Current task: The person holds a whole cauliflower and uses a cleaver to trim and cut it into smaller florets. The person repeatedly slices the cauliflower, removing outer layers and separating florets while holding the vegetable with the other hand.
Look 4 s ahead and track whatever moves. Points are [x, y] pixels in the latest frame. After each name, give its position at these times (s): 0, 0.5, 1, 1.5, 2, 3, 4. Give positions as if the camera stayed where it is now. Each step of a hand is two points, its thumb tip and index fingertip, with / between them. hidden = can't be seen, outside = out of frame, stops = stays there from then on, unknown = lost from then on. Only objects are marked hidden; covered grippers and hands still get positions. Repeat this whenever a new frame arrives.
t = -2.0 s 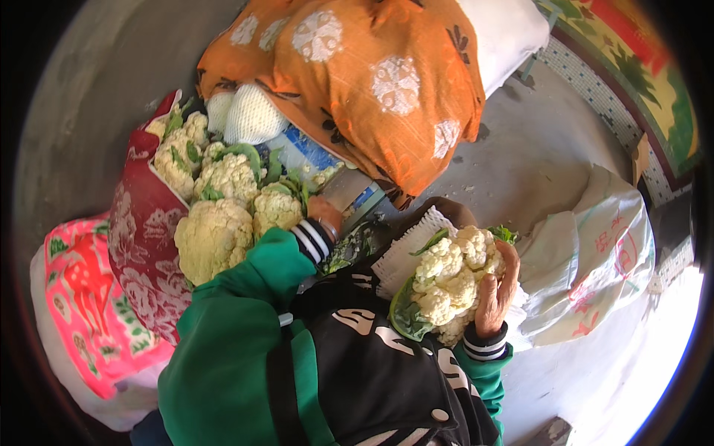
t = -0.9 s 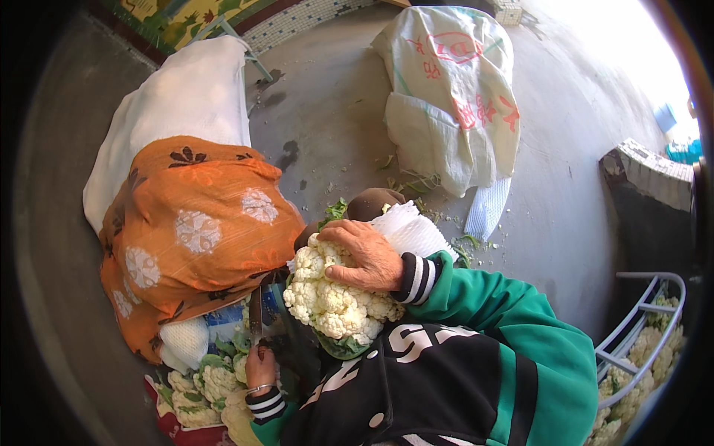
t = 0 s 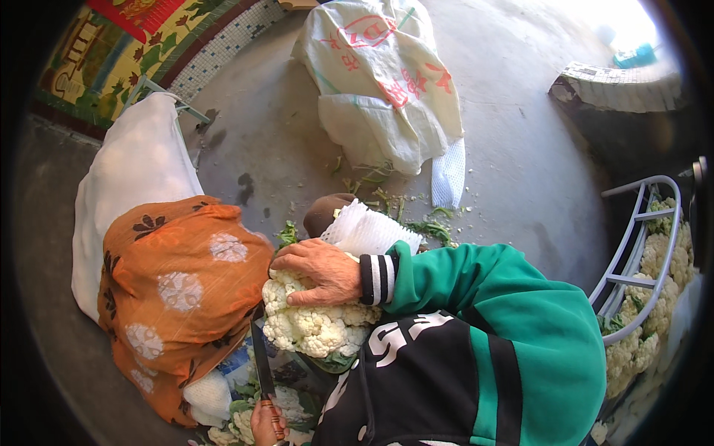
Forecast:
large leafy cauliflower head: [317, 310] [306, 312] [316, 319] [294, 310] [298, 309] [307, 297] [306, 302]
cleaver with wooden handle: [262, 362] [212, 319] [265, 177] [333, 145] [347, 162] [353, 215] [343, 244]
left hand: [281, 405]/[273, 394] [253, 382]/[233, 359] [297, 278]/[269, 251] [251, 308]/[226, 285] [286, 317]/[267, 294] [292, 304]/[260, 282] [299, 307]/[263, 284]
right hand: [294, 302]/[277, 266] [299, 285]/[284, 252] [265, 263]/[258, 244] [345, 172]/[351, 188] [360, 185]/[364, 196] [367, 239]/[364, 242] [358, 268]/[360, 277]

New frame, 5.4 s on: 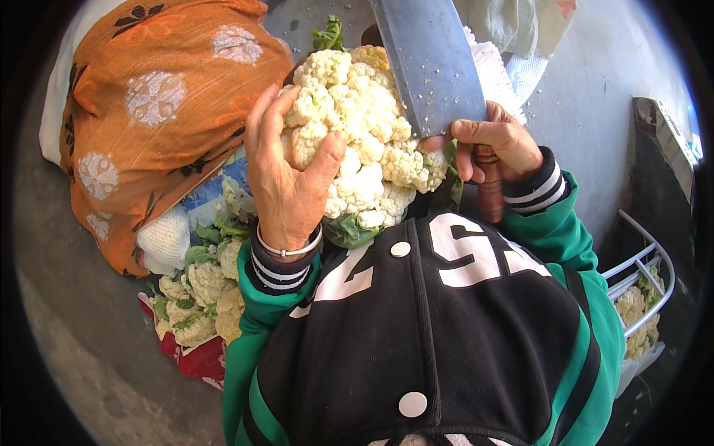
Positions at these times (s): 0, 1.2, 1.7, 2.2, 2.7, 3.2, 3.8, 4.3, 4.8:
cleaver with wooden handle: [437, 83] [428, 86] [428, 83] [505, 48] [427, 53] [418, 56] [407, 60] [407, 60] [402, 54]
left hand: [339, 137]/[294, 91] [338, 131]/[298, 89] [331, 131]/[293, 90] [333, 147]/[290, 96] [329, 154]/[286, 100] [330, 152]/[287, 100] [334, 156]/[295, 103] [340, 160]/[300, 105] [347, 164]/[306, 106]
right hand: [452, 124]/[445, 137] [434, 132]/[423, 150] [434, 127]/[429, 142] [505, 67]/[492, 76] [430, 84]/[425, 86] [424, 89]/[416, 98] [417, 90]/[416, 103] [417, 91]/[420, 107] [423, 91]/[422, 108]

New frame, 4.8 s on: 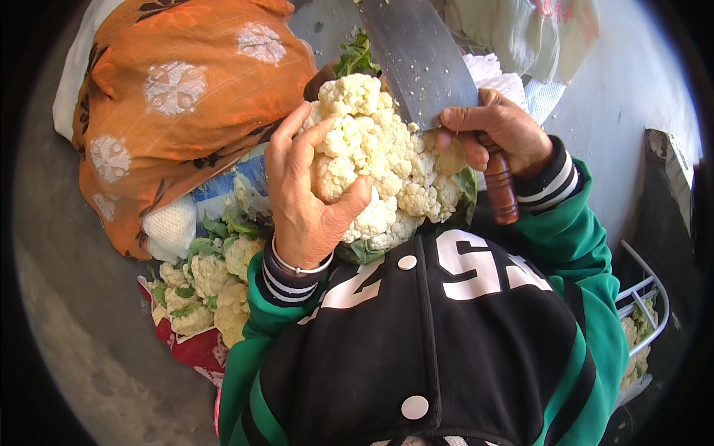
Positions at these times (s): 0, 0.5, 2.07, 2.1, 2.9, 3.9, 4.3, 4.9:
large leafy cauliflower head: [379, 163] [378, 166] [372, 166] [371, 168] [360, 172] stops
cleaver with wooden handle: [426, 76] [436, 76] [450, 91] [447, 93] [421, 114] [413, 109] [415, 112] [409, 114]
left hand: [362, 180]/[329, 119] [370, 179]/[331, 122] [368, 205]/[299, 125] [366, 203]/[300, 126] [362, 204]/[298, 134] [371, 197]/[308, 133] stops
right hand: [443, 115]/[440, 132] [449, 118]/[440, 130] [463, 138]/[449, 138] [460, 142]/[447, 142] [441, 169]/[432, 167] [437, 156]/[425, 157] [441, 154]/[434, 168] [436, 160]/[440, 183]

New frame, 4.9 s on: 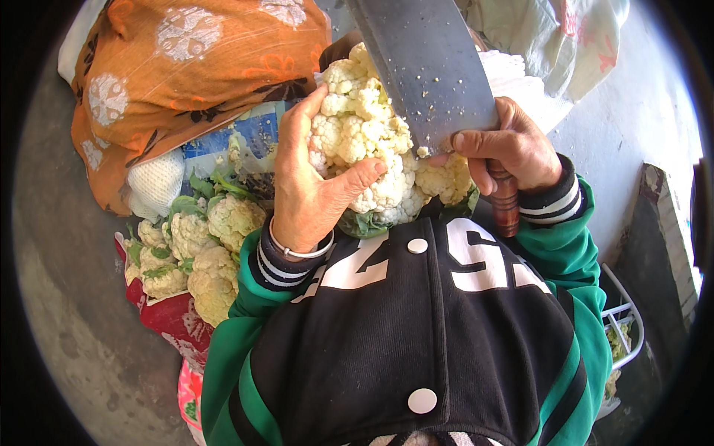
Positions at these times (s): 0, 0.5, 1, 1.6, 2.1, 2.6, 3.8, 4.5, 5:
large leafy cauliflower head: [377, 139] [378, 139] [378, 139] [376, 135] [376, 138] [388, 133] [388, 132] [389, 139] [414, 113]
cleaver with wooden handle: [435, 87] [434, 90] [434, 91] [449, 99] [446, 100] [480, 83] [507, 76] [529, 69] [561, 31]
left hand: [386, 164]/[327, 92] [386, 165]/[329, 94] [386, 168]/[328, 96] [382, 165]/[328, 94] [388, 172]/[330, 99] [372, 168]/[321, 92] [312, 133]/[341, 93] [322, 216]/[319, 117] [398, 230]/[342, 126]
right hand: [455, 136]/[455, 160] [453, 143]/[452, 165] [453, 144]/[443, 154] [455, 146]/[441, 159] [449, 159]/[434, 153] [488, 124]/[478, 136] [497, 123]/[488, 100] [517, 133]/[504, 99] [539, 74]/[524, 44]

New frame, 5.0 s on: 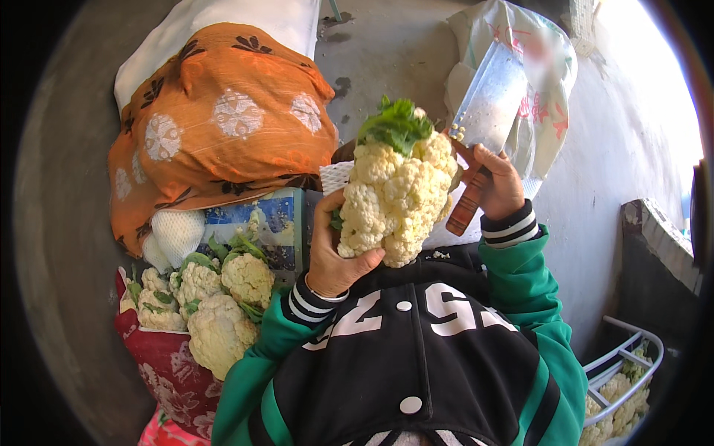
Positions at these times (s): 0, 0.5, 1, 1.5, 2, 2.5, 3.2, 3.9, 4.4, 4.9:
large leafy cauliflower head: [397, 192] [383, 204] [385, 200] [385, 196] [387, 199] [387, 201] [385, 205] stops
cleaver with wooden handle: [488, 109] [456, 135] [455, 136] [469, 118] [478, 122] [444, 132] [439, 135] [434, 136] stops
left hand: [384, 254]/[348, 190] [341, 187]/[328, 157] [327, 133]/[309, 119] [339, 126]/[372, 139] [383, 198]/[379, 142] [386, 163]/[386, 145] [392, 160]/[391, 144] [397, 164]/[392, 151] stops
right hand: [476, 144]/[467, 129] [447, 171]/[441, 162] [451, 165]/[447, 159] [461, 154]/[455, 146] [474, 154]/[468, 158] [455, 153]/[453, 157] [453, 153]/[450, 156] [453, 158]/[449, 164] stops

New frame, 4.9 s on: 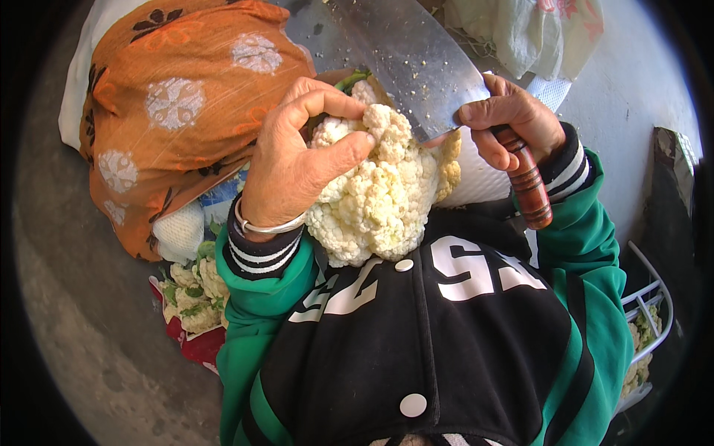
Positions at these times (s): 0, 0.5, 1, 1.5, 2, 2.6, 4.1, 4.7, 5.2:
cleaver with wooden handle: [422, 76] [429, 78] [432, 82] [437, 83] [448, 89] [462, 96] [450, 104] [446, 104] [444, 107]
left hand: [371, 144]/[357, 119] [363, 140]/[354, 120] [365, 142]/[354, 120] [367, 142]/[356, 123] [374, 145]/[359, 126] [374, 144]/[363, 128] [362, 153]/[361, 137] [370, 150]/[366, 142] [373, 151]/[367, 145]
right hand: [457, 110]/[452, 121] [453, 113]/[434, 113] [448, 124]/[444, 134] [449, 123]/[433, 127] [451, 131]/[428, 142] [458, 139]/[434, 141] [445, 151]/[437, 148] [440, 150]/[425, 149] [446, 150]/[425, 158]

